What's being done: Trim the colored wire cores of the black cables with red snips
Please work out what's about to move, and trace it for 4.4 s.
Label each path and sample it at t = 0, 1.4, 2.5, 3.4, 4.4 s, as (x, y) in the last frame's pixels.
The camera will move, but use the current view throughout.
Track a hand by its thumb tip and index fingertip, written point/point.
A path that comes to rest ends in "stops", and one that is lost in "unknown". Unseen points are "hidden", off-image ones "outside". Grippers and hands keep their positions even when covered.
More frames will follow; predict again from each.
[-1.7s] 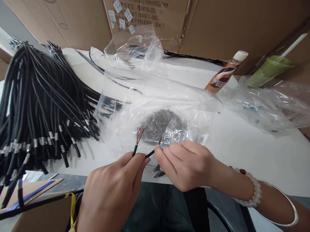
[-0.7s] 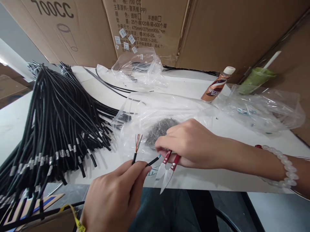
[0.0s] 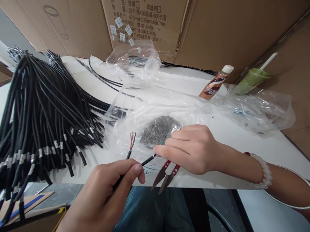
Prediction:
black cable with colored wire cores: (136, 165) (152, 205) outside hidden outside
red snips: (168, 173) (182, 173) hidden (247, 226) outside
left hand: (137, 169)/(139, 179) (159, 211)/(159, 201) outside (134, 220)/(143, 226) (119, 211)/(128, 211)
right hand: (164, 148)/(160, 151) (183, 204)/(205, 205) unknown

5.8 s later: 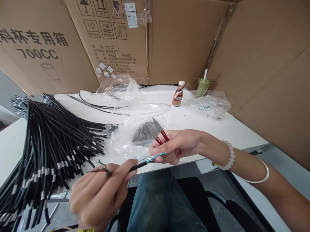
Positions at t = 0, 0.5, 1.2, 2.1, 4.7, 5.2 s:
black cable with colored wire cores: (125, 170) (121, 166) (128, 153) (124, 155) hidden hidden
red snips: (161, 134) (173, 129) (170, 142) (160, 155) (135, 128) (182, 104)
left hand: (124, 165)/(134, 162) (124, 159)/(131, 155) (132, 152)/(133, 148) (130, 153)/(134, 152) unknown
right hand: (150, 155)/(169, 161) (156, 135)/(162, 149) (149, 134)/(159, 145) (143, 141)/(145, 145) (141, 126)/(135, 130) (162, 111)/(163, 111)

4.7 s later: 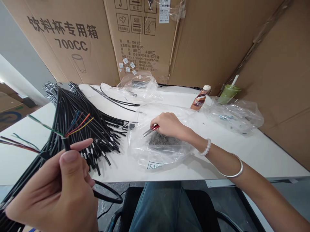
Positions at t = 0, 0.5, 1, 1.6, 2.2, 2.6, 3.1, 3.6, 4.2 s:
black cable with colored wire cores: hidden hidden (140, 149) (161, 165) (169, 173) (171, 173) (186, 179) (190, 181) (179, 182)
red snips: (153, 128) (214, 111) (254, 106) (206, 173) (220, 154) (231, 158) (249, 156) (239, 167) (243, 179)
right hand: (160, 128)/(153, 130) (188, 115)/(188, 116) (245, 100)/(241, 104) (185, 159)/(169, 161) (199, 144)/(193, 161) (207, 147)/(191, 156) (238, 147)/(216, 158) (208, 170)/(196, 171) (205, 166)/(201, 173)

